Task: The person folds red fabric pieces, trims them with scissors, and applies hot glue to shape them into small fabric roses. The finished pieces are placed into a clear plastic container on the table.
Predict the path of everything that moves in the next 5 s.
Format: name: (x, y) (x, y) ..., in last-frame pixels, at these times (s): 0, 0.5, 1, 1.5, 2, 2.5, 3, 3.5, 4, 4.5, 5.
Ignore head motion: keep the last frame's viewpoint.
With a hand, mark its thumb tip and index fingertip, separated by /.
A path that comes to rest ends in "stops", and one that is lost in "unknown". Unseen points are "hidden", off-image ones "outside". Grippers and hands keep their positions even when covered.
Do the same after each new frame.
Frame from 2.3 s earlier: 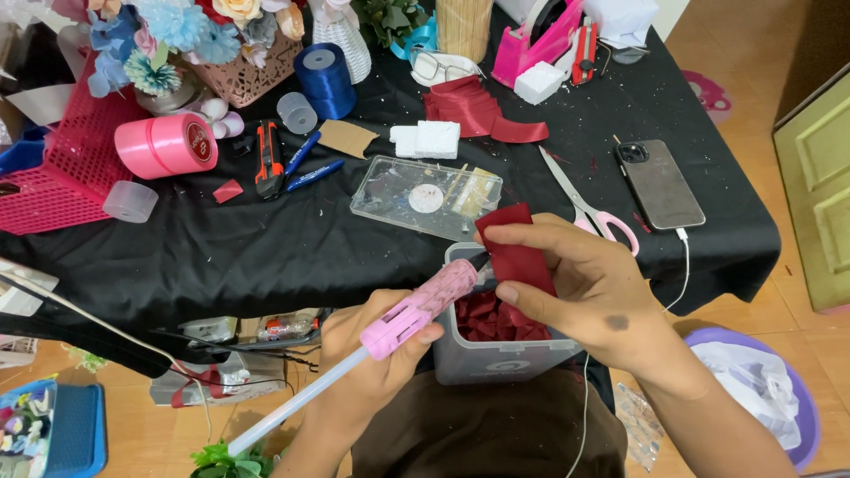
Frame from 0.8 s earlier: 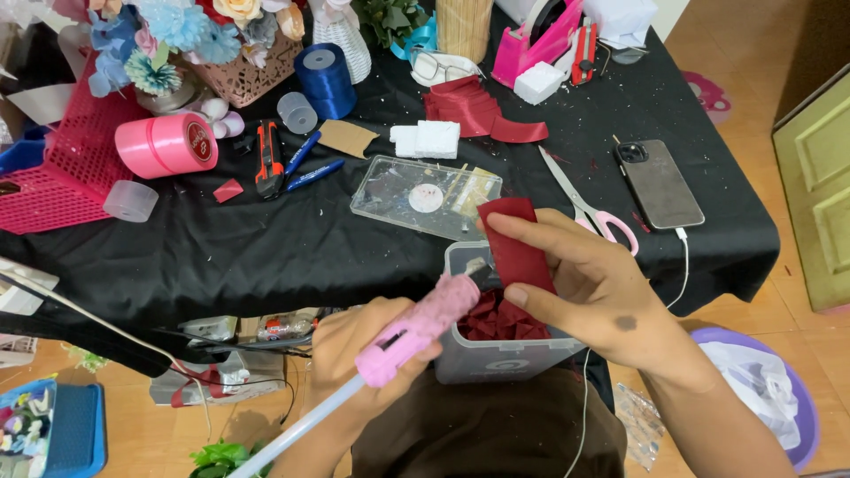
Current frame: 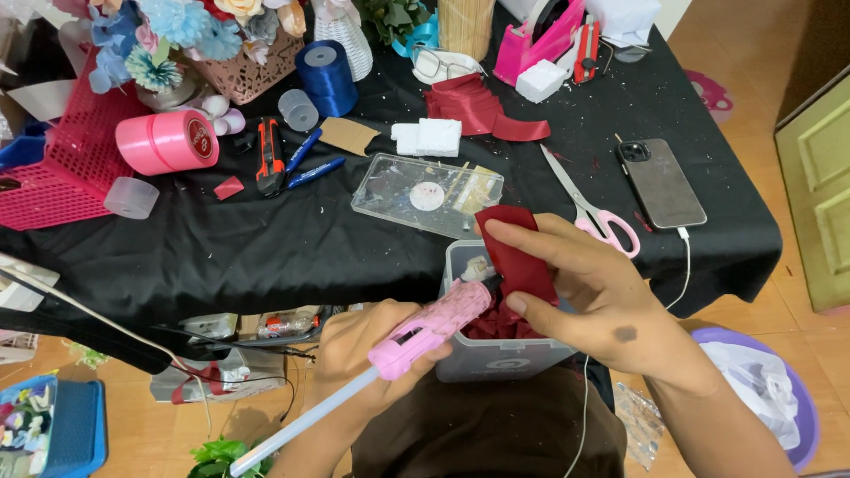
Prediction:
pink hot glue gun: (430, 328) (432, 327) (437, 332) (440, 332) (441, 333) (438, 331) (440, 337) (439, 331) (404, 171) (409, 161) (409, 161)
red satin fabric piece: (519, 258) (518, 256) (517, 258) (516, 258) (515, 258) (516, 258) (515, 261) (519, 257) (580, 244) (587, 270) (608, 282)
left hand: (446, 350)/(424, 314) (447, 343)/(424, 317) (447, 335)/(422, 332) (456, 345)/(419, 333) (457, 341)/(417, 330) (454, 342)/(414, 330) (451, 343)/(407, 354) (416, 332)/(393, 355) (392, 187)/(385, 159) (510, 274)/(516, 245) (571, 319)/(567, 310)
right hand: (509, 300)/(490, 226) (511, 296)/(488, 224) (511, 293)/(487, 224) (510, 299)/(487, 225) (510, 301)/(483, 224) (510, 302)/(484, 224) (510, 301)/(485, 224) (515, 300)/(492, 223) (573, 279)/(583, 205) (572, 298)/(607, 232) (614, 321)/(638, 244)

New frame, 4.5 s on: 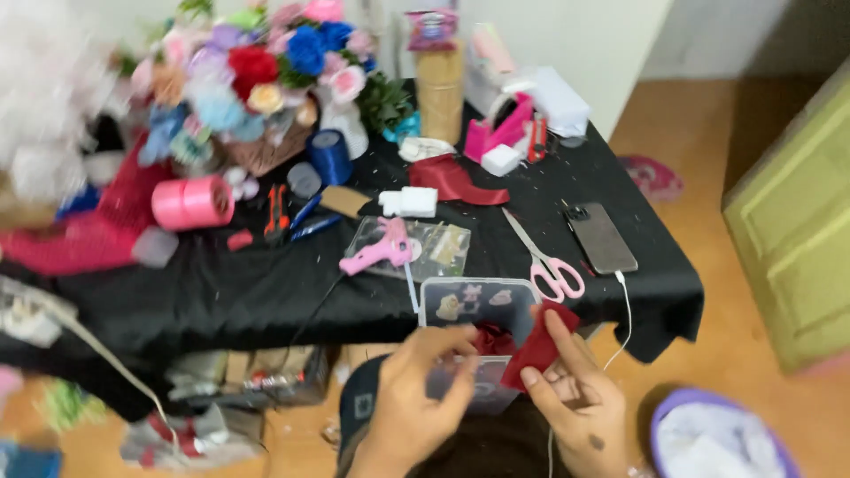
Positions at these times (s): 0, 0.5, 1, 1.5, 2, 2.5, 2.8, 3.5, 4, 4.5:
red satin fabric piece: (538, 349) (547, 359) (524, 353) (524, 352) (530, 357) (533, 359) (531, 361) (528, 371) (549, 350) (531, 356)
left hand: (468, 357)/(470, 332) (517, 392)/(513, 385) (496, 390)/(482, 407) (503, 388)/(498, 376) (510, 408)/(493, 380) (512, 400)/(511, 394) (513, 396)/(508, 392) (509, 393)/(461, 397) (450, 365)/(471, 374) (461, 363)/(488, 364)
right hand: (529, 375)/(550, 315) (559, 393)/(571, 325) (520, 389)/(542, 328) (515, 389)/(533, 333) (527, 381)/(538, 332) (527, 391)/(539, 342) (521, 393)/(532, 347) (514, 409)/(518, 357) (532, 407)/(567, 329) (509, 445)/(554, 344)

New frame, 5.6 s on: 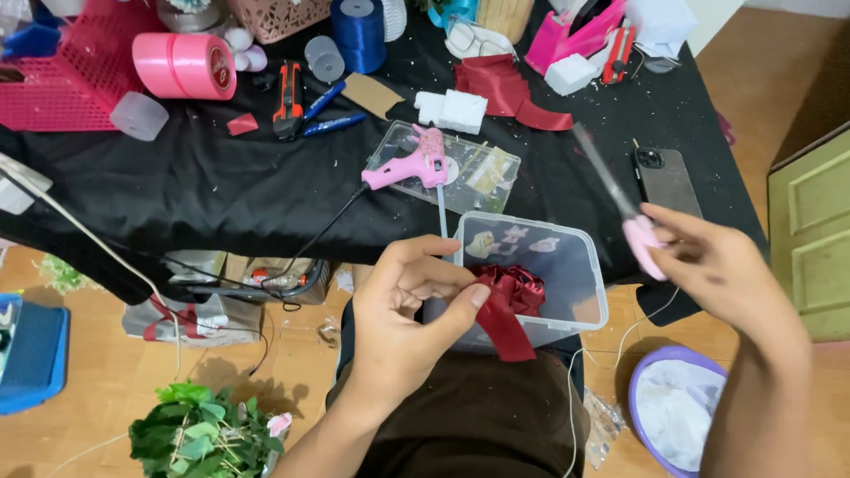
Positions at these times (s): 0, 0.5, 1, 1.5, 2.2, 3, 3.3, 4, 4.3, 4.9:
red satin fabric piece: (503, 325) (526, 318) (526, 323) (528, 320) (524, 325) (519, 329) (515, 329) (510, 332) (510, 330) (537, 317)
pink-handled scissors: (631, 219) (619, 354) (610, 362) (599, 359) (596, 361) (594, 368) (589, 362) (618, 211) (594, 215) (611, 214)
left hand: (480, 292)/(459, 252) (496, 293)/(421, 196) (496, 294)/(431, 198) (500, 296)/(449, 205) (497, 294)/(461, 217) (497, 298)/(471, 229) (491, 296)/(466, 228) (484, 292)/(463, 264) (489, 289)/(474, 277) (528, 298)/(513, 287)
right hand: (661, 255)/(646, 208) (652, 402)/(625, 344) (633, 405)/(608, 353) (621, 423)/(602, 355) (622, 395)/(601, 355) (633, 418)/(597, 361) (615, 408)/(593, 358) (614, 232)/(634, 223) (618, 234)/(617, 222) (561, 335)/(568, 332)

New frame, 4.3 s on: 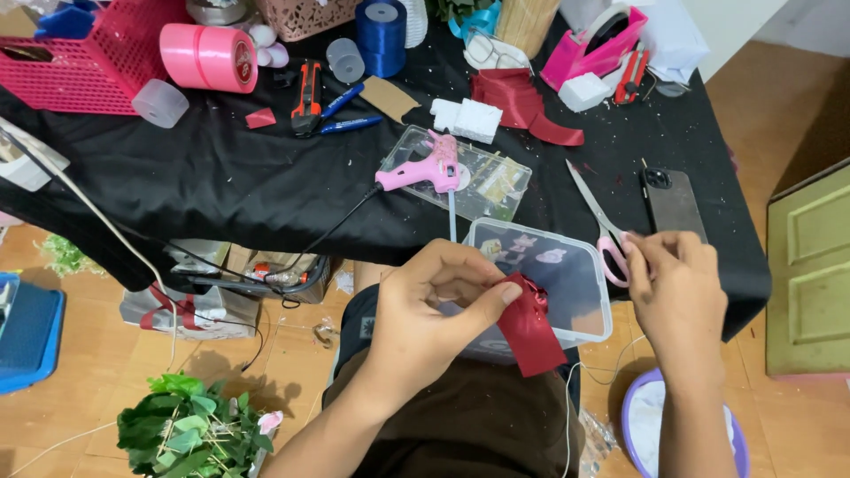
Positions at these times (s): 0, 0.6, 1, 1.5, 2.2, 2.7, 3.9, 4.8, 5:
red satin fabric piece: (530, 332) (554, 323) (564, 309) (569, 309) (563, 314) (573, 329) (570, 339) (566, 350) (592, 322)
pink-handled scissors: (606, 230) (627, 228) stops
left hand: (512, 291)/(497, 279) (548, 302)/(534, 290) (564, 338)/(523, 268) (577, 328)/(554, 275) (565, 325)/(542, 267) (576, 341)/(564, 293) (563, 344)/(587, 306) (551, 372)/(600, 319) (578, 351)/(579, 301)
right hand: (629, 250)/(628, 238) (575, 342)/(582, 339) (588, 330)/(604, 331) (582, 335)/(619, 337) (607, 351)/(617, 346) (583, 355)/(590, 351) (578, 349)/(585, 335) (599, 357)/(604, 332) (624, 339)/(650, 315)

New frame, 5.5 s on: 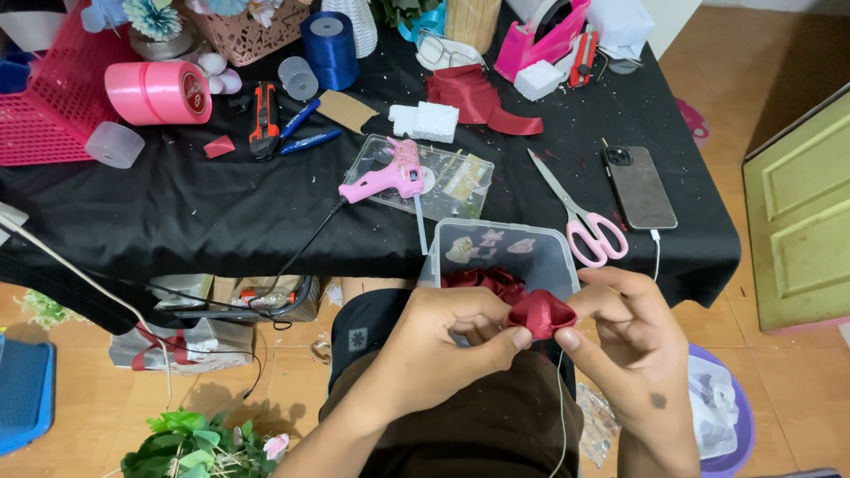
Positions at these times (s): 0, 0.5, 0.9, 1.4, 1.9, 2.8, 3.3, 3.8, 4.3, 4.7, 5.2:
pink hot glue gun: (390, 175) (390, 175) (390, 175) (390, 175) (411, 172) (421, 159) (383, 167) (392, 253) (376, 261) (419, 280) (451, 295)
red satin fabric piece: (515, 123) (515, 123) (515, 123) (515, 123) (522, 124) (556, 172) (560, 197) (525, 304) (506, 307) (528, 337) (545, 359)
left hand: (527, 334)/(521, 339) (522, 323)/(513, 334) (413, 280)/(422, 309) (381, 192)/(393, 164) (390, 198)/(394, 161) (395, 175)/(401, 149) (411, 190)/(392, 156) (472, 269)/(342, 180) (450, 273)/(320, 183) (484, 307)/(359, 200) (504, 325)/(403, 209)
right hand: (562, 334)/(584, 274) (561, 324)/(598, 286) (549, 273)/(537, 277) (529, 97)/(560, 132) (532, 127)/(528, 125) (549, 174)/(524, 173) (548, 206)/(543, 188) (519, 311)/(539, 281) (630, 335)/(605, 343) (563, 373)/(574, 373) (585, 372)/(588, 380)

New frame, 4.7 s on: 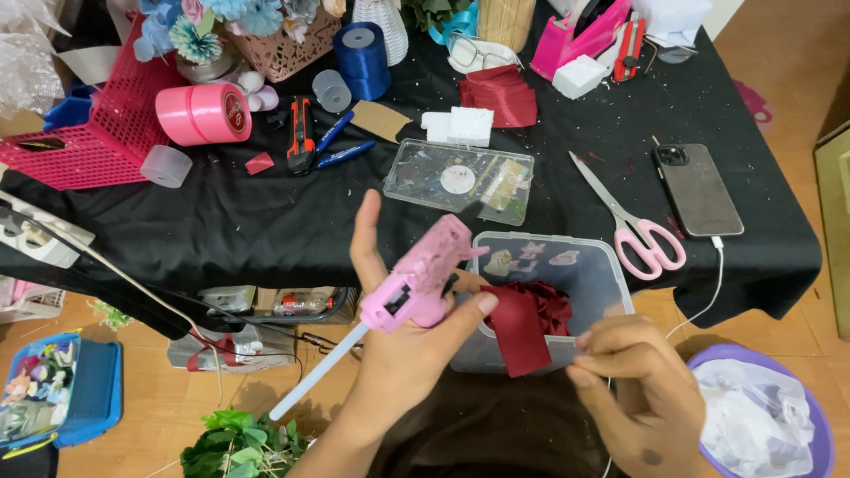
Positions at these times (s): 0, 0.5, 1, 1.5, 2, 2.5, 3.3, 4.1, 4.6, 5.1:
pink hot glue gun: (422, 275) (454, 289) (461, 291) (458, 312) (488, 360) (484, 354) (476, 357) (479, 368) (480, 356) (482, 365)
red satin fabric piece: (518, 328) (534, 350) (539, 357) (594, 332) (592, 329) (588, 336) (590, 343) (584, 343) (585, 346) (592, 349)
left hand: (489, 300)/(369, 200) (510, 319)/(411, 207) (517, 326)/(421, 213) (499, 338)/(505, 290) (518, 418)/(479, 353) (513, 403)/(469, 348) (510, 403)/(458, 347) (512, 415)/(463, 355) (509, 396)/(465, 344) (513, 417)/(472, 350)
right hand: (574, 367)/(584, 367) (594, 366)/(597, 373) (553, 376)/(557, 351) (586, 337)/(589, 311) (572, 353)/(581, 298) (557, 359)/(569, 302) (563, 366)/(571, 310) (554, 367)/(563, 308) (557, 367)/(563, 309) (563, 369)/(572, 312)

